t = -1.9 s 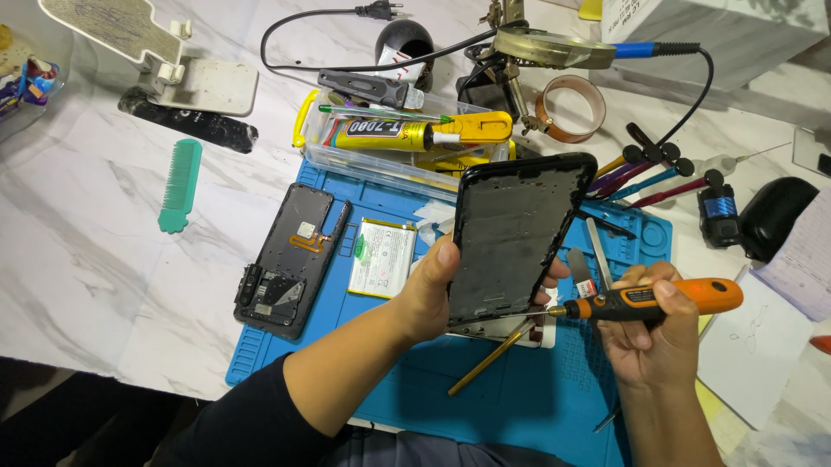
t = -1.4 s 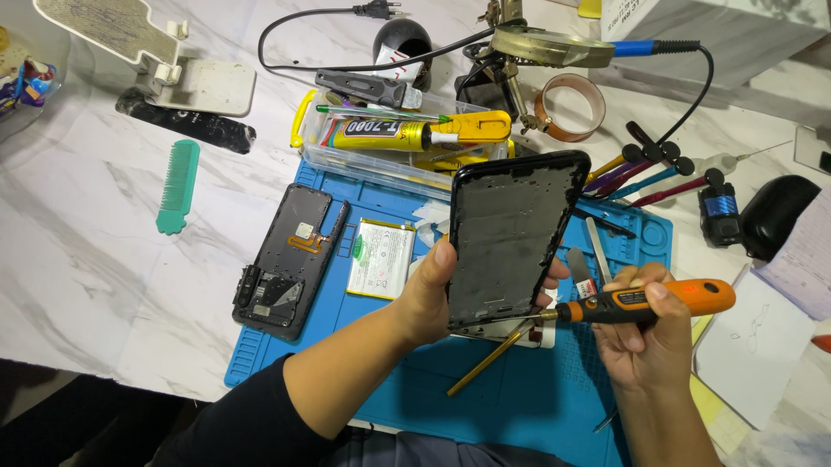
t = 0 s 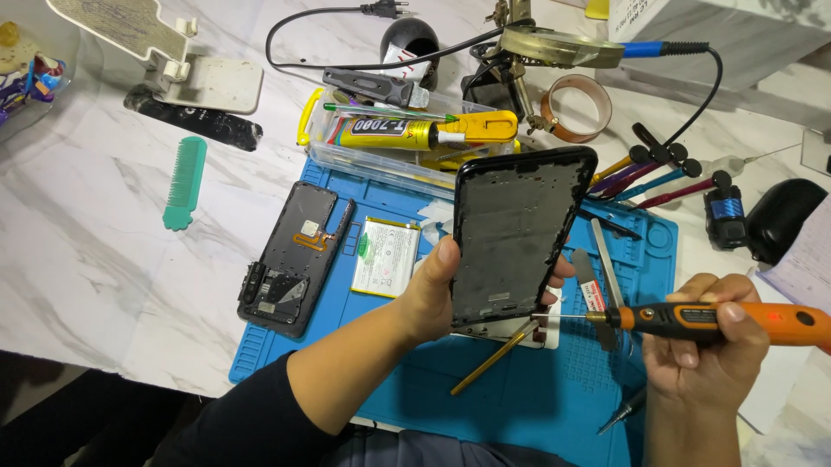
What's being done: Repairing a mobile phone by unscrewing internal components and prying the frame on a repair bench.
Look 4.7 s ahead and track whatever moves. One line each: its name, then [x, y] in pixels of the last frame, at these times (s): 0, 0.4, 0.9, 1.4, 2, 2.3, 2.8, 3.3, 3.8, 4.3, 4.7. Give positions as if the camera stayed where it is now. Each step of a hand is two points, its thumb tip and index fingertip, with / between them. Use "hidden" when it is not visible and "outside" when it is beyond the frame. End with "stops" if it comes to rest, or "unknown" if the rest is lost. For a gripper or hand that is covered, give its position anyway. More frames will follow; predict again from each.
black phone frame: [514, 233] [516, 233] [516, 234] [514, 234] [511, 233] [500, 223] [500, 226] [513, 241] [501, 233] [505, 252] [509, 252]
orange and black rotary tool: [712, 322] [693, 315] [677, 312] [685, 314] [671, 309] [688, 311] [687, 313] [686, 310] [676, 308] [694, 322] [690, 320]
left hand: [449, 245]/[555, 238] [452, 243]/[555, 236] [451, 241]/[556, 240] [450, 239]/[556, 238] [450, 235]/[554, 237] [438, 232]/[546, 223] [440, 243]/[546, 220] [452, 276]/[549, 234] [441, 271]/[545, 230] [457, 320]/[538, 232] [462, 318]/[542, 238]
right hand: [723, 306]/[710, 306] [703, 302]/[692, 301] [685, 297]/[677, 301] [695, 299]/[687, 299] [681, 294]/[671, 295] [702, 296]/[691, 295] [698, 299]/[686, 303] [700, 296]/[689, 301] [686, 292]/[676, 300] [708, 306]/[699, 314] [701, 302]/[698, 311]

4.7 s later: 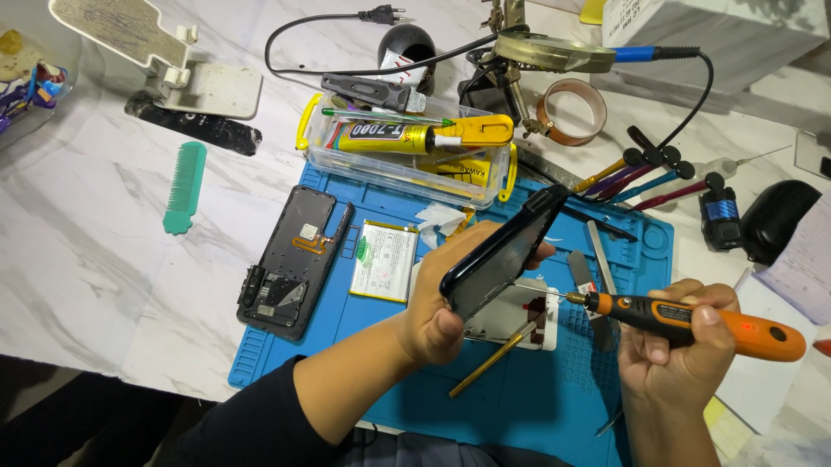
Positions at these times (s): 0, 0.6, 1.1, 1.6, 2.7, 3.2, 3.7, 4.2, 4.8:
black phone frame: [501, 254] [492, 254] [485, 252] [485, 252] [476, 251] [474, 248] [467, 243] stops
left hand: [455, 319]/[535, 240] [449, 325]/[528, 234] [445, 327]/[515, 222] [444, 327]/[513, 221] [436, 322]/[507, 222] [433, 314]/[513, 226] [428, 307]/[507, 224] stops
right hand: [694, 303]/[691, 312] [693, 314]/[693, 318] [697, 320]/[697, 321] [694, 317]/[694, 322] [687, 318]/[682, 319] [692, 319]/[691, 320] stops

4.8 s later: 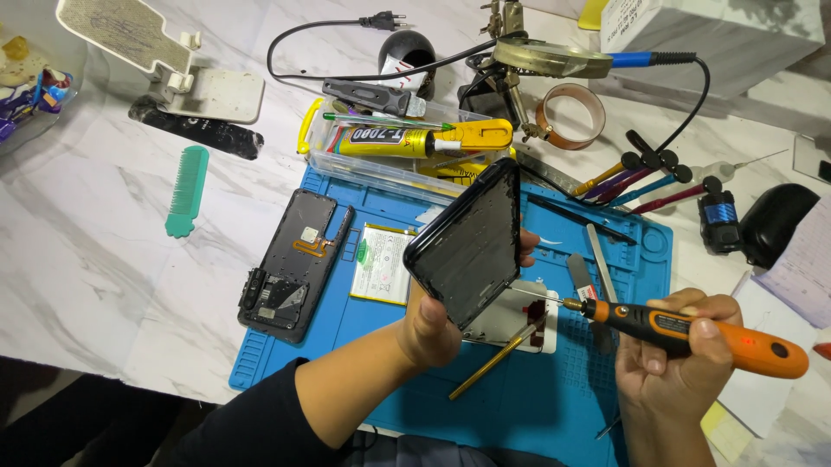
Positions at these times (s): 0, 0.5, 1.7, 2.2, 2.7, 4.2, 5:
black phone frame: [467, 245] [468, 245] [453, 220] [441, 215] stops
orange and black rotary tool: [680, 332] [677, 333] [679, 370] [614, 389] [590, 390] [587, 388] [580, 389]
left hand: [430, 310]/[506, 224] [428, 307]/[503, 222] [405, 210]/[493, 201] [395, 205]/[488, 200] [394, 203]/[483, 193] [397, 201]/[483, 193] [395, 210]/[484, 191]
right hand: [693, 320]/[692, 322] [693, 321]/[691, 323] [680, 359]/[707, 347] [607, 408]/[653, 390] [583, 416]/[626, 401] [574, 408]/[619, 398] [565, 428]/[608, 410]

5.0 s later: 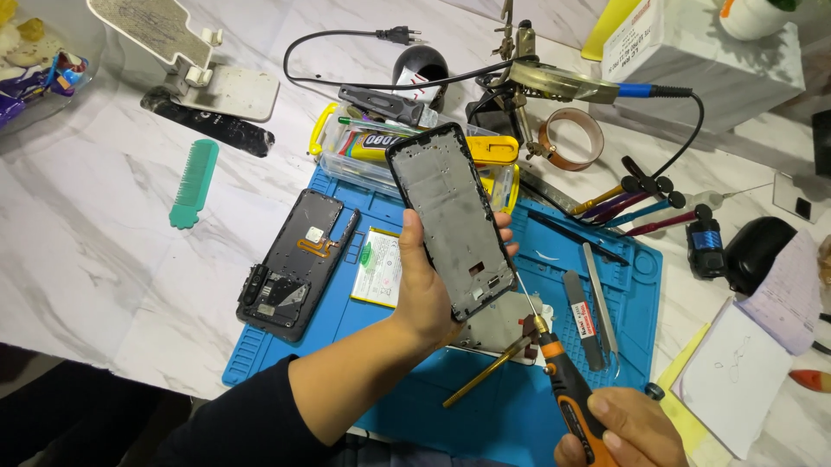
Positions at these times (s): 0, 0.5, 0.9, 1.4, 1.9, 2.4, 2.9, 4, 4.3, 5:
black phone frame: [451, 221] [454, 221] [456, 225] [493, 232] [508, 268] [509, 264] [501, 285] [531, 290] [533, 292] [529, 300]
orange and black rotary tool: [574, 400] [572, 400] [570, 399] [698, 364] [744, 340] [714, 286] [678, 282] [695, 297] [693, 301] [676, 297]
left hand: [408, 215]/[493, 203] [409, 216]/[500, 214] [408, 218]/[506, 218] [463, 211]/[521, 225] [503, 231]/[552, 275] [515, 237]/[552, 291] [509, 226]/[543, 296] [542, 287]/[547, 316] [544, 295]/[549, 315] [552, 303]/[548, 324]
right hand: [557, 439]/[602, 420] [558, 434]/[603, 421] [558, 426]/[601, 412] [705, 361]/[733, 356] [788, 339]/[776, 313] [710, 265]/[740, 253] [674, 261]/[697, 253] [675, 281]/[706, 272] [677, 289]/[712, 278] [656, 284]/[699, 275]

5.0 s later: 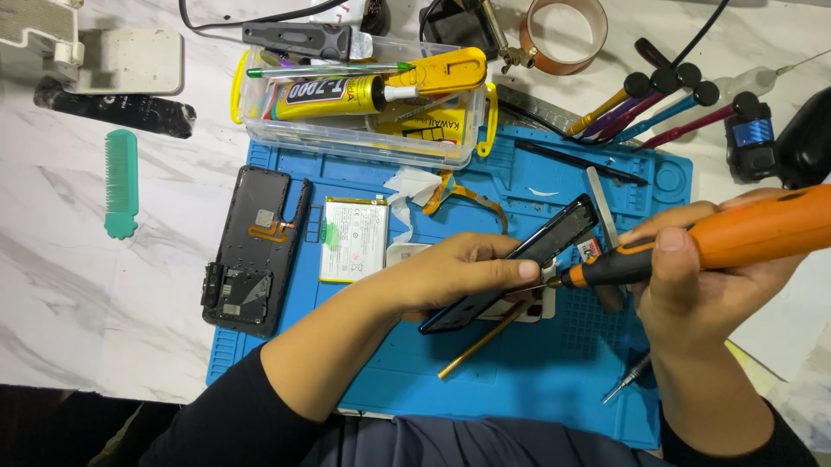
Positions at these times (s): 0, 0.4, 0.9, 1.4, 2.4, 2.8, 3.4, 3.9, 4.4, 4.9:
orange and black rotary tool: [697, 245] [696, 243] [695, 236] [693, 226] [699, 217] [704, 216] [699, 206] [686, 200] [696, 218] [700, 225]
left hand: [533, 269]/[537, 288] [534, 270]/[535, 289] [532, 265]/[535, 285] [532, 268]/[536, 285] [523, 249]/[536, 272] [524, 241]/[540, 271] [524, 252]/[534, 276] [526, 253]/[531, 274] [532, 270]/[543, 278] [532, 268]/[542, 277]
right hand: [668, 231]/[732, 209] [670, 227]/[728, 207] [669, 218]/[723, 198] [671, 206]/[712, 191] [700, 193]/[729, 167] [722, 194]/[738, 165] [730, 205]/[722, 160] [776, 178]/[738, 138] [786, 188]/[746, 168] [782, 203]/[763, 177]

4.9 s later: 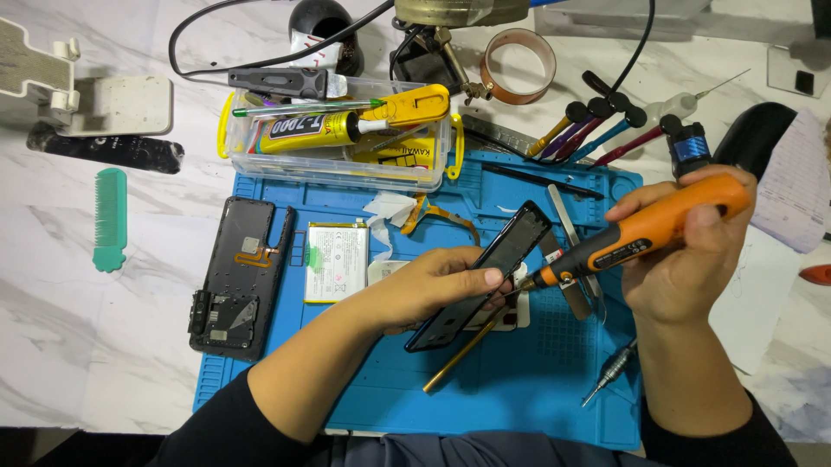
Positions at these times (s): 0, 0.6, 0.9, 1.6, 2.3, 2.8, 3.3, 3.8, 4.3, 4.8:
black phone frame: [478, 276] [480, 281] [480, 286] [480, 284] [483, 289] [479, 284] [481, 285] [484, 294] [484, 295] [466, 261]
orange and black rotary tool: [640, 231] [625, 223] [611, 222] [607, 219] [625, 223] [606, 219] [601, 220] [596, 218] [595, 220] [624, 210]
left hand: [499, 278]/[511, 286] [498, 285]/[507, 298] [499, 291]/[507, 307] [488, 290]/[511, 307] [498, 309]/[510, 305] [499, 294]/[503, 303] [491, 290]/[512, 304] [491, 304]/[521, 308] [486, 309]/[519, 312] [473, 269]/[507, 261]
right hand: [700, 208]/[687, 187] [654, 179]/[667, 170] [636, 173]/[649, 170] [634, 165]/[637, 167] [650, 178]/[665, 172] [627, 173]/[637, 171] [627, 167]/[626, 170] [611, 170]/[616, 174] [610, 169]/[613, 176] [661, 160]/[655, 170]

